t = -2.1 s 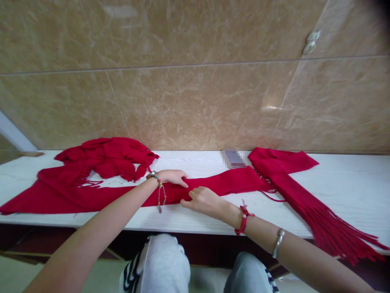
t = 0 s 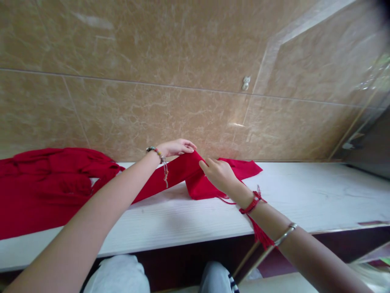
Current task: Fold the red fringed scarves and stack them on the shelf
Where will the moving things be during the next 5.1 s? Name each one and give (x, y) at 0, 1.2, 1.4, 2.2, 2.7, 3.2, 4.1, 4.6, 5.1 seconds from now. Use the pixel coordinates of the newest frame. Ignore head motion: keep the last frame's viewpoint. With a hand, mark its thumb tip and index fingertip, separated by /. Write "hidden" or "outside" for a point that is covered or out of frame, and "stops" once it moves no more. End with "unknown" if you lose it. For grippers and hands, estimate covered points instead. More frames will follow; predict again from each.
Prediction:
long red fringed scarf: (146, 187) (125, 198) (124, 201) (130, 202) (130, 201) (127, 203) (130, 201) stops
left hand: (195, 153)/(197, 151) (178, 181)/(184, 181) (184, 193)/(190, 192) (187, 193)/(193, 191) (188, 196)/(194, 195) (192, 202)/(192, 193) (194, 198)/(197, 186) (179, 190)/(198, 183) (187, 188)/(203, 186)
right hand: (205, 167)/(203, 169) (219, 178)/(215, 175) (219, 184)/(215, 181) (216, 186)/(212, 184) (219, 192)/(212, 188) (221, 192)/(212, 189) (212, 178)/(206, 174) (214, 175)/(208, 170) (219, 180)/(212, 174)

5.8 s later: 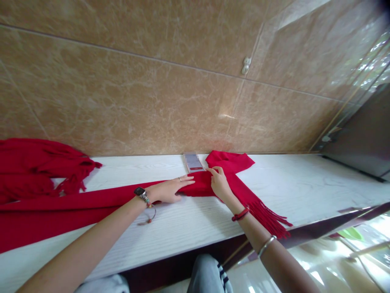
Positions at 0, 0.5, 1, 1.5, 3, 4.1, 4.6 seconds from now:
long red fringed scarf: (104, 203) (102, 212) (116, 209) (94, 212) (124, 206) (124, 207) (121, 209)
left hand: (178, 196)/(196, 183) (181, 185)/(181, 176) (171, 174)/(169, 175) (170, 199)/(173, 181) (199, 208)/(203, 192) (196, 205)/(202, 190) (197, 206)/(202, 191)
right hand: (214, 178)/(205, 169) (206, 174)/(198, 168) (205, 179)/(197, 173) (204, 175)/(196, 172) (201, 178)/(199, 182) (212, 166)/(211, 161) (210, 170)/(203, 163)

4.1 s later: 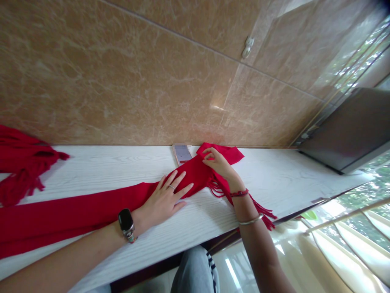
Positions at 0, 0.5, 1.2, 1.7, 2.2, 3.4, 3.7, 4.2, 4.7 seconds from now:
long red fringed scarf: (97, 210) (93, 212) (89, 212) (93, 212) (93, 212) outside outside outside outside
left hand: (186, 203)/(193, 186) (186, 203)/(192, 187) (185, 201)/(193, 187) (185, 196)/(189, 183) (186, 198)/(191, 183) (93, 229)/(99, 203) (83, 225)/(101, 207) (44, 231)/(85, 207) (35, 257)/(90, 220)
right hand: (204, 161)/(202, 155) (201, 164)/(194, 156) (192, 176)/(185, 166) (199, 187)/(188, 170) (199, 186)/(187, 170) (135, 223)/(124, 199) (138, 218)/(123, 208) (142, 206)/(126, 206) (146, 213)/(125, 220)

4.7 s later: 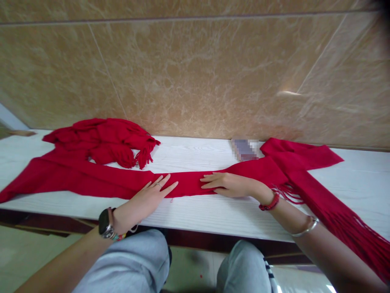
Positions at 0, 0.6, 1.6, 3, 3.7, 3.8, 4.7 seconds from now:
long red fringed scarf: (130, 183) (130, 188) (131, 178) (128, 177) (131, 178) (131, 178) (141, 177)
left hand: (154, 195)/(176, 184) (158, 199)/(180, 190) (154, 180)/(167, 170) (161, 184)/(168, 174) (167, 185)/(184, 183) (167, 188)/(185, 184) (196, 188)/(197, 174)
right hand: (214, 191)/(199, 191) (220, 188)/(202, 190) (216, 183)/(202, 181) (214, 187)/(202, 179) (215, 184)/(202, 179) (215, 184)/(202, 179) (219, 174)/(215, 160)

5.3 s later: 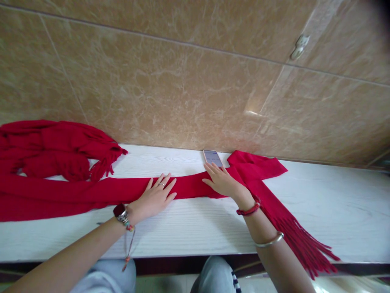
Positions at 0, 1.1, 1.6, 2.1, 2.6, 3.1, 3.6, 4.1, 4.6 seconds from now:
long red fringed scarf: (107, 191) (107, 191) (109, 191) (103, 193) (52, 199) (78, 203) (71, 200) (74, 204) (69, 205)
left hand: (175, 194)/(176, 181) (193, 197)/(190, 182) (200, 201)/(196, 185) (195, 208)/(192, 187) (106, 205)/(115, 187) (53, 203)/(80, 185) (26, 196)/(50, 180) (33, 211)/(55, 201) outside/(4, 187)
right hand: (203, 179)/(202, 165) (210, 175)/(212, 164) (201, 180)/(201, 167) (195, 178)/(191, 164) (181, 194)/(175, 183) (112, 206)/(105, 196) (122, 197)/(106, 194) (127, 202)/(109, 201) (115, 204)/(95, 203)

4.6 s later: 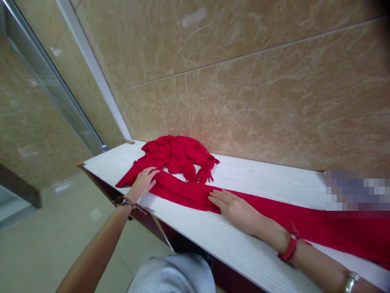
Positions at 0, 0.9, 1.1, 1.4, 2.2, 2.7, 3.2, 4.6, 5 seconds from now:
long red fringed scarf: (189, 194) (183, 185) (183, 189) (183, 189) (184, 191) (193, 193) (194, 193) (203, 195) (205, 196)
left hand: (155, 179)/(160, 172) (132, 158)/(137, 153) (133, 172)/(136, 173) (151, 178)/(158, 176) (149, 184)/(153, 184) (183, 200)/(192, 194) (184, 200)/(193, 193) (175, 198)/(200, 196) (184, 198)/(201, 197)
right hand: (223, 206)/(207, 199) (201, 186)/(188, 179) (204, 198)/(191, 194) (210, 197)/(198, 190) (215, 205)/(205, 198) (212, 209)/(203, 201) (214, 212)/(204, 201) (237, 212)/(219, 207) (236, 213)/(219, 209)

